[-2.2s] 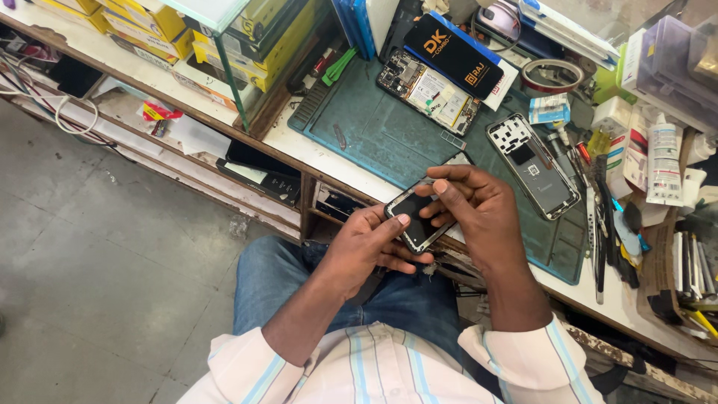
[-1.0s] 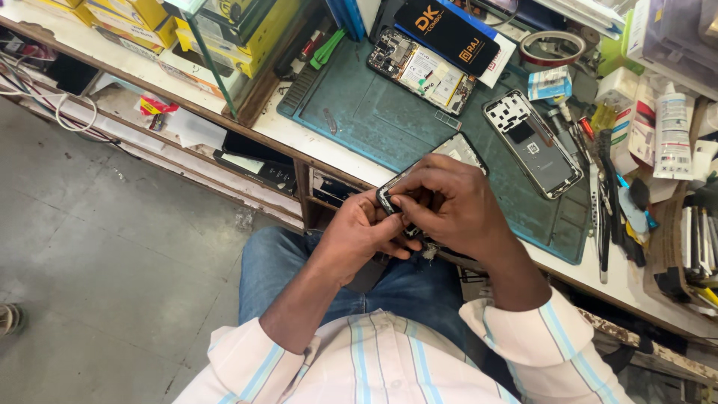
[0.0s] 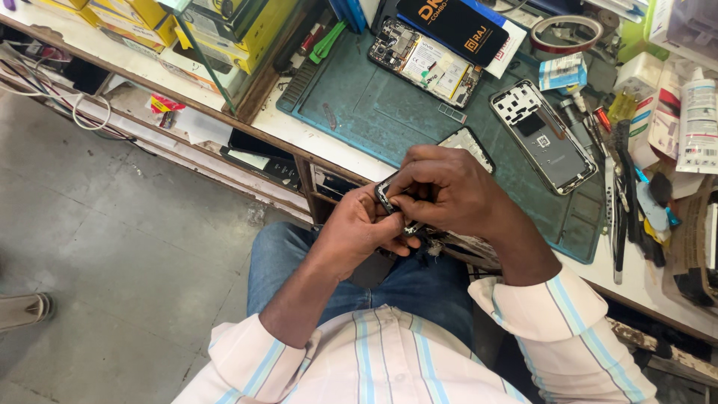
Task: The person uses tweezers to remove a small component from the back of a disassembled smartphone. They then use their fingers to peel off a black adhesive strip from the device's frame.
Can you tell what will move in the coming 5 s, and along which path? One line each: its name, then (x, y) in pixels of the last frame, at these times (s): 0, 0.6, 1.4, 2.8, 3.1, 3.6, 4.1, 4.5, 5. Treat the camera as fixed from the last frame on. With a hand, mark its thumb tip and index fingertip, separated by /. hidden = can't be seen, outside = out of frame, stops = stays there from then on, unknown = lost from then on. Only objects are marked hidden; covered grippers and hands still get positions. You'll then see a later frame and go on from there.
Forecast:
smartphone frame with silver plate and black patch: (435, 180) (436, 180) (436, 179) (436, 182) (435, 183) (426, 187) (424, 194) stops
left hand: (404, 214)/(414, 205) (404, 214)/(413, 206) (402, 214)/(413, 200) (403, 219)/(414, 196) (404, 212)/(415, 197) (407, 221)/(412, 195) (402, 240)/(402, 203) (401, 250)/(401, 203) (401, 251)/(403, 204)
right hand: (399, 203)/(396, 191) (395, 200)/(394, 187) (389, 188)/(388, 179) (388, 186)/(399, 182) (394, 180)/(407, 175) (435, 165)/(441, 161) (398, 221)/(397, 206) (388, 231)/(388, 220) (386, 232)/(386, 223)

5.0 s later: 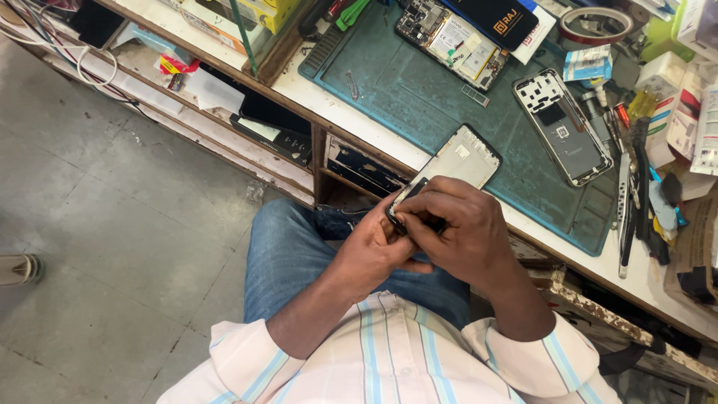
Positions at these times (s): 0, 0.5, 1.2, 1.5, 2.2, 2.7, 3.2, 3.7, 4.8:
right hand: (405, 217)/(405, 207) (404, 212)/(408, 203) (415, 211)/(402, 192) (407, 206)/(399, 186) (405, 214)/(404, 205) (404, 211)/(403, 202) (401, 217)/(400, 207) stops

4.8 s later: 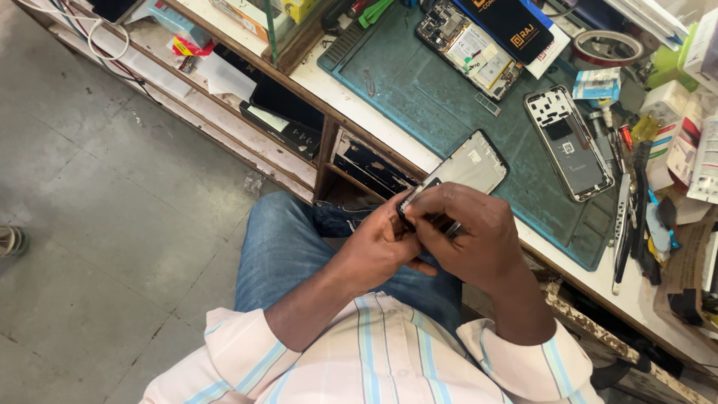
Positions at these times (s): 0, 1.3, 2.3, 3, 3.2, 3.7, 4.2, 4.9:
smartphone frame with silver plate and black patch: (452, 186) (401, 204) (398, 275) (393, 283) (393, 284) (390, 280) stops
small thin metal tool: hidden (471, 193) (378, 247) (373, 250) hidden hidden hidden hidden
left hand: (422, 241)/(432, 190) (356, 199)/(368, 187) (391, 288)/(398, 273) (390, 295)/(399, 273) (390, 295)/(398, 276) (387, 295)/(394, 278) (386, 296)/(395, 281) (385, 297)/(396, 275)
right hand: (417, 216)/(418, 206) (490, 205)/(494, 192) (388, 256)/(388, 244) (380, 257)/(381, 249) (381, 252)/(384, 244) (381, 253)/(393, 252) (376, 257)/(387, 252) (374, 255)/(388, 254)

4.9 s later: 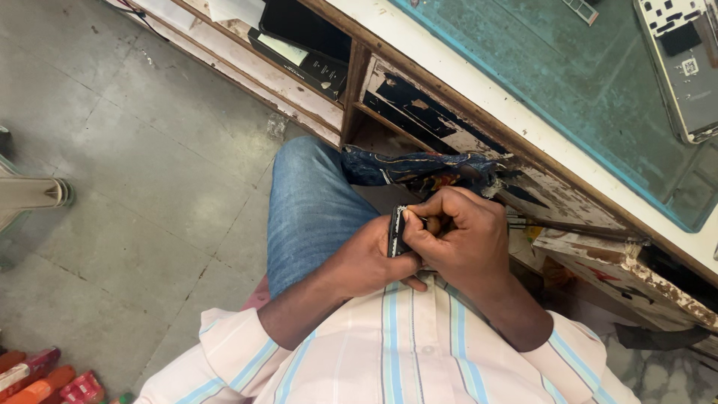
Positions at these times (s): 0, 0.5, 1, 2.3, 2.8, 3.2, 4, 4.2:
smartphone frame with silver plate and black patch: (422, 241) (422, 232) (437, 224) (359, 235) (382, 179) (508, 126) (548, 90) (552, 92)
left hand: (418, 262)/(431, 237) (420, 251)/(429, 227) (422, 246)/(428, 218) (335, 188)/(400, 197) (347, 122)/(413, 129) (439, 40)/(525, 76) (498, 160)/(466, 63) (499, 158)/(466, 62)
right hand: (405, 217)/(422, 216) (412, 206)/(428, 206) (454, 191)/(468, 200) (410, 177)/(418, 167) (429, 169)/(447, 160) (623, 90)/(620, 79) (625, 77)/(630, 73) (641, 71)/(651, 63)

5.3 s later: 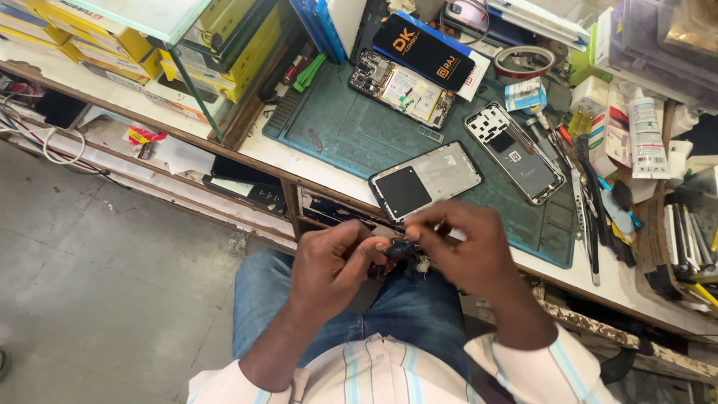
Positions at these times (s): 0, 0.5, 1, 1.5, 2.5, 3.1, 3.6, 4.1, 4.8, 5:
small thin metal tool: (402, 233) (374, 180) (378, 186) (378, 188) (379, 188) hidden hidden hidden hidden hidden
left hand: (388, 240)/(375, 246) (400, 234)/(358, 172) (397, 231)/(365, 178) stops
right hand: (410, 229)/(410, 221) (382, 183)/(385, 175) stops

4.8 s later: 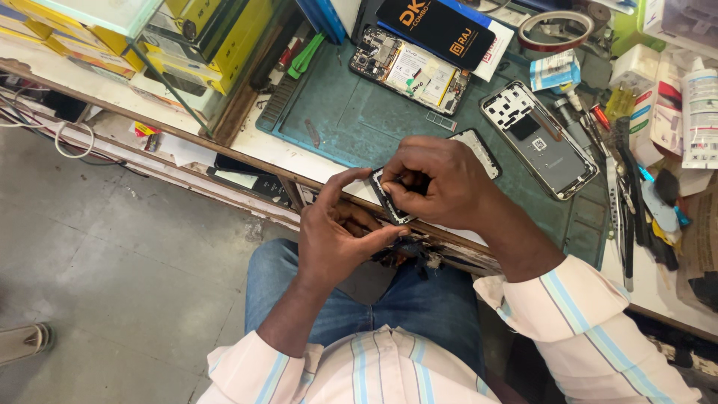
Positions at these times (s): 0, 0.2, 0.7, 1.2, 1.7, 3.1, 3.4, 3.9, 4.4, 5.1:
right hand: (388, 187)/(391, 178) (390, 185)/(393, 176) (390, 185)/(393, 176) (388, 184)/(392, 176) (389, 180)/(393, 170) (392, 169)/(410, 166) (419, 151)/(434, 152) (423, 166)/(431, 163) (402, 171)/(414, 169) (414, 162)/(426, 160)

